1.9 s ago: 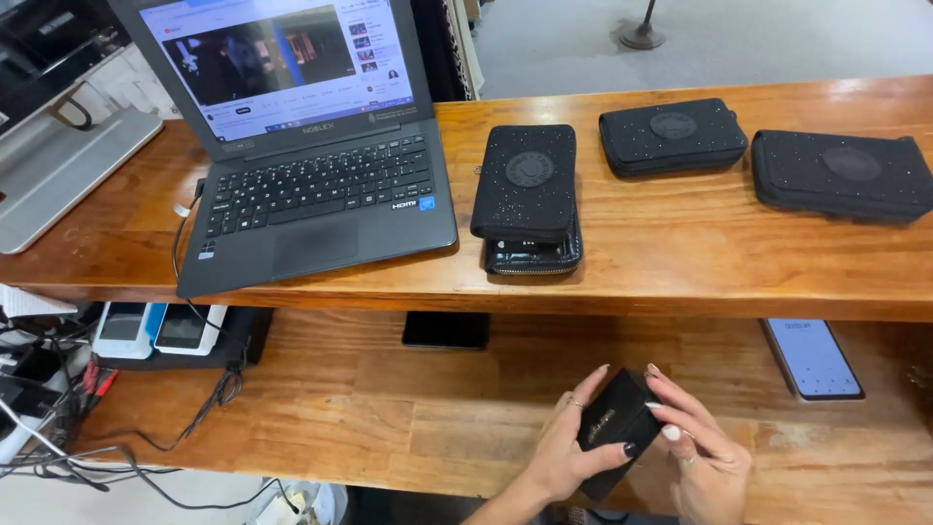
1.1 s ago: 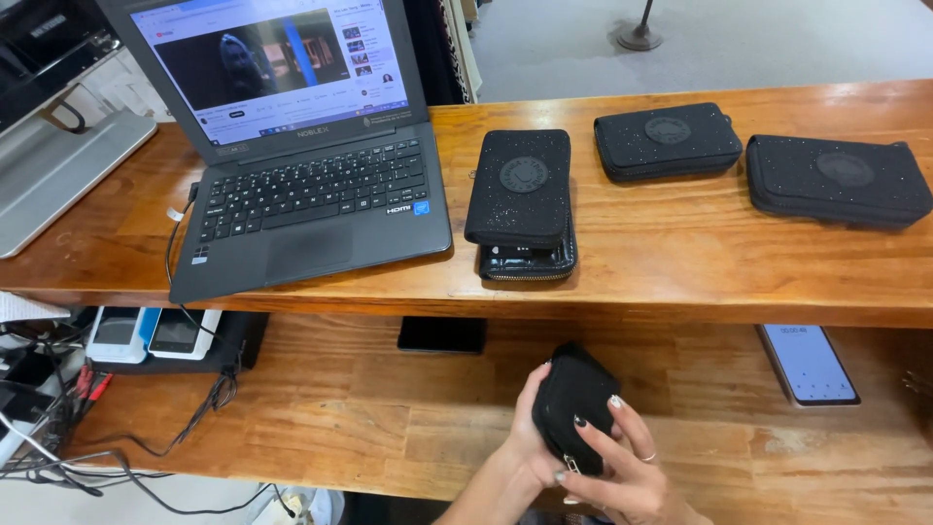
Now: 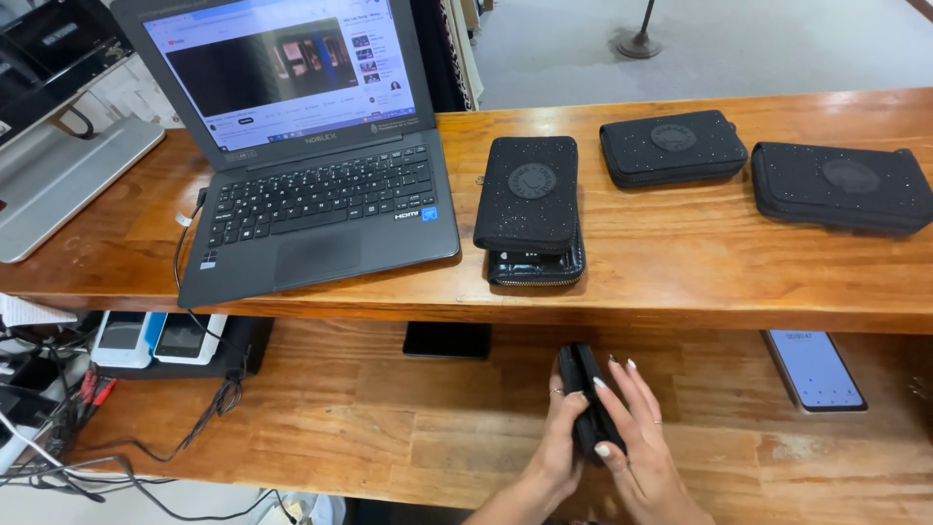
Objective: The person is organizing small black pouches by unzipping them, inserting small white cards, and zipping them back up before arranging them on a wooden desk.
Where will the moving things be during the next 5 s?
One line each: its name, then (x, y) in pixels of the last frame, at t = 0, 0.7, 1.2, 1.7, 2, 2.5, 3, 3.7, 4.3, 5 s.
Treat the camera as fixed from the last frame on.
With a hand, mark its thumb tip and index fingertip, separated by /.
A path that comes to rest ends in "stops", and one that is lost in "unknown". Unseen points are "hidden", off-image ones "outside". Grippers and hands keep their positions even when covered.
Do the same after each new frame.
small black zip wallet with metal logo: (588, 398) (612, 396) (608, 400) (606, 401) (606, 397) (595, 402) (628, 432) (621, 422) (640, 448) (646, 442)
small white card: hidden (636, 388) (639, 394) (641, 411) (648, 415) (679, 422) stops
left hand: (581, 394)/(571, 356) (602, 420)/(549, 352) (619, 430)/(554, 354) (623, 435)/(558, 355) (626, 437)/(566, 350) (594, 399)/(539, 349) (579, 422)/(607, 371) (612, 424)/(573, 362) (628, 466)/(608, 377) (629, 485)/(599, 372)
right hand: (606, 449)/(600, 385) (640, 411)/(649, 375) (641, 405)/(646, 382) (630, 427)/(639, 401) (657, 416)/(657, 424) (698, 431)/(736, 421) (669, 457)/(706, 403) (631, 455)/(634, 449) (672, 417)/(667, 425) (695, 449)/(685, 462)

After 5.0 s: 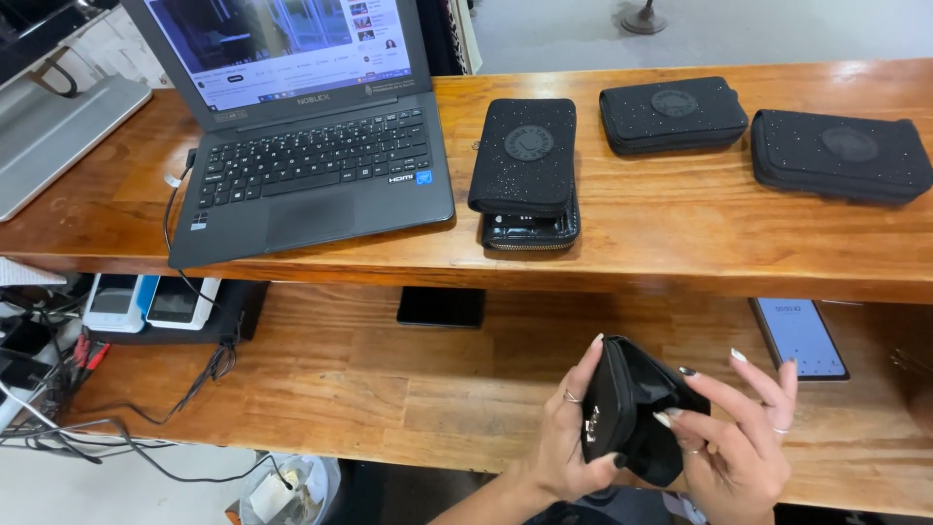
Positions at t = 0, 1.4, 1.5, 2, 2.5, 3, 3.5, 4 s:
small black zip wallet with metal logo: (639, 408) (627, 411) (624, 410) (618, 399) (586, 369) (596, 375) (601, 372) (610, 371)
small white card: (672, 388) (672, 388) (672, 388) (672, 388) (672, 388) (665, 409) (652, 358) (655, 350)
left hand: (621, 449)/(595, 341) (620, 435)/(594, 340) (617, 432)/(590, 339) (614, 428)/(570, 327) (580, 370)/(538, 311) (593, 378)/(551, 315) (598, 386)/(548, 319) (618, 398)/(559, 323)
right hand: (687, 416)/(676, 428) (655, 407)/(647, 414) (655, 387)/(650, 400) (627, 390)/(637, 336) (645, 419)/(678, 371) (661, 400)/(688, 412) (654, 384)/(681, 365) (653, 375)/(653, 351)

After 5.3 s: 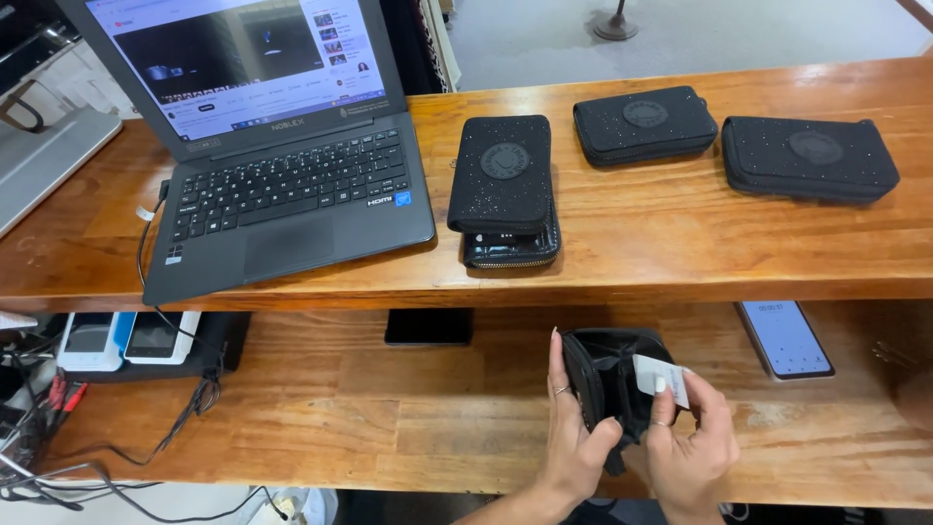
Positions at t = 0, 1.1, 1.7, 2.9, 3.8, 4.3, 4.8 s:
small black zip wallet with metal logo: (615, 386) (601, 384) (613, 407) (617, 447) (666, 225) (650, 221) (640, 375)
small white card: (660, 381) (622, 381) hidden hidden hidden hidden hidden
black speckled pouch with round patch: (500, 172) (500, 172) (500, 172) (500, 172) (504, 167) (523, 234) (544, 429)
left hand: (612, 422)/(551, 335) (593, 387)/(537, 334) (625, 431)/(615, 389) (610, 485)/(638, 434) (581, 214)/(500, 125) (561, 317)/(488, 218) (468, 460)/(527, 422)
right hand: (667, 385)/(687, 373) (639, 438)/(637, 385) (665, 408)/(671, 365) (660, 404)/(645, 394) (726, 229)/(761, 184) (629, 265)/(687, 204) (654, 423)/(647, 354)

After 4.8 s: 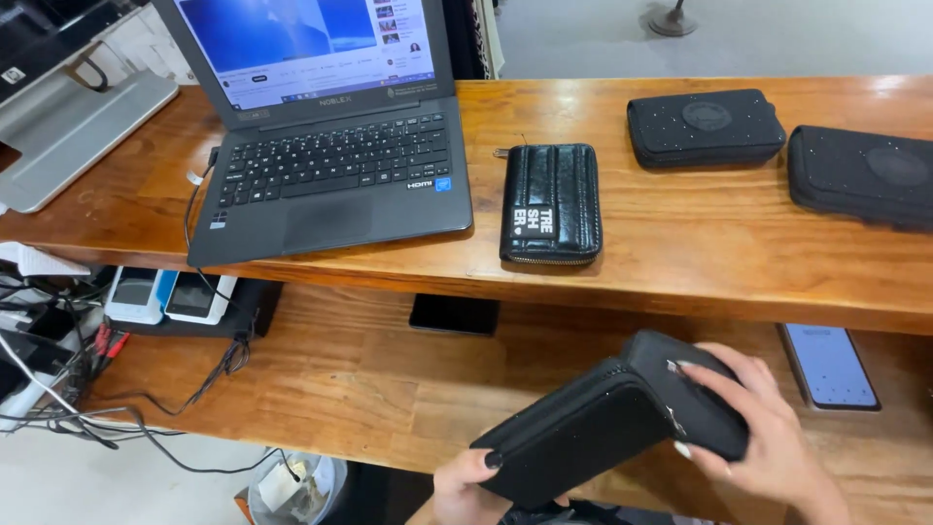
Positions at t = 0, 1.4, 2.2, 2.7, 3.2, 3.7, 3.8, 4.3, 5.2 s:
small black zip wallet with metal logo: (688, 394) hidden (650, 356) stops
black speckled pouch with round patch: (571, 435) (682, 395) (856, 315) (631, 235) (586, 254) stops
black speckled pouch with round patch: (706, 127) (706, 127) (706, 127) (706, 127) (706, 127) (706, 127) (706, 127) (702, 134) (585, 211)
glossy black wallet with white lettering: (551, 203) (551, 203) (624, 411) (633, 441) stops
left hand: (492, 457)/(554, 426) (629, 447)/(613, 363) (552, 498)/(606, 389) (580, 474)/(633, 402) (570, 344)/(509, 257) (579, 373)/(508, 293) (620, 443)/(614, 378) (629, 500)/(649, 483) (555, 250)/(501, 188)
right hand: (684, 441)/(684, 369) (745, 405)/(796, 347) outside (685, 227)/(708, 178) (639, 282)/(679, 214) (728, 187)/(763, 130) (725, 161)/(737, 61) (709, 182)/(689, 97) (602, 269)/(581, 172)

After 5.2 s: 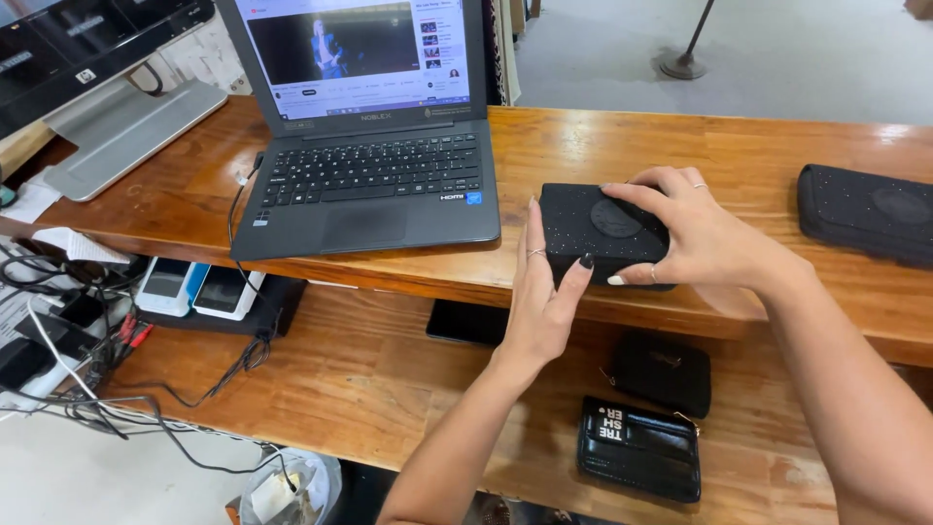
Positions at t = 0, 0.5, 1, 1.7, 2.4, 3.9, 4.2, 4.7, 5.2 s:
black speckled pouch with round patch: (882, 214) (882, 214) (885, 209) (853, 212) (778, 402) (765, 249) (765, 249) (765, 249) (752, 290)
glossy black wallet with white lettering: (639, 448) (639, 448) (639, 448) (639, 448) (639, 448) (651, 449) (656, 455) (893, 288) (764, 235)
left hand: (582, 258)/(530, 200) (578, 253)/(524, 197) (570, 294)/(502, 236) (659, 379)/(656, 347) (713, 420)/(685, 329) (634, 490)/(626, 395) (645, 499)/(633, 402) (587, 368)/(575, 296) (545, 222)/(532, 174)
right hand: (620, 283)/(604, 191) (673, 245)/(658, 161) (868, 266)/(903, 164) (847, 276)/(881, 181) (839, 440)/(895, 355) (715, 475)/(720, 456) (694, 465)/(702, 441) outside (860, 229)/(849, 212)

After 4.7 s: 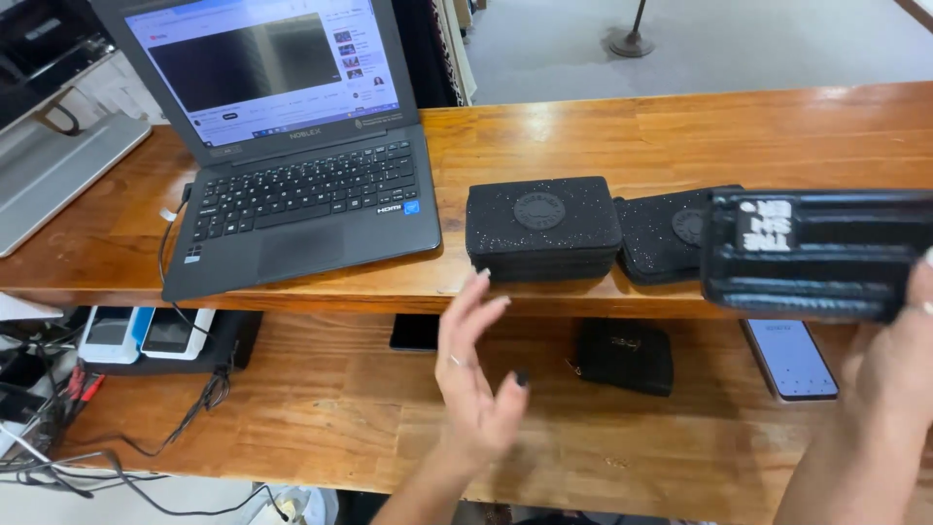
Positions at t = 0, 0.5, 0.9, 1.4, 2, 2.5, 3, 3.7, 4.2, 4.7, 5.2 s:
small black zip wallet with metal logo: (624, 354) (624, 354) (624, 354) (624, 354) (616, 353) (572, 411) (576, 439) (598, 446) (584, 410) (592, 435) (586, 414)
black speckled pouch with round patch: (679, 233) (694, 267) (697, 265) (707, 268) (715, 269) stops
glossy black wallet with white lettering: (816, 252) (700, 212) (697, 211) (711, 213) (721, 213) stops
left hand: (523, 372)/(508, 299) (479, 225)/(467, 176) (504, 236)/(493, 188) (514, 238)/(497, 186) (598, 449)/(612, 445) (605, 457)/(605, 424) (583, 470)/(574, 432) (577, 467)/(590, 431) (585, 423)/(565, 393) (584, 405)/(580, 383) (568, 424)/(559, 364)
right hand: (930, 254)/(919, 211) (786, 196)/(778, 179) (798, 209)/(773, 175) (832, 217)/(814, 176) (622, 397)/(649, 322) (595, 462)/(630, 393) (596, 432)/(584, 408) (636, 391)/(633, 387) (634, 415)/(625, 386) (614, 489)/(613, 391) (649, 464)/(632, 364)

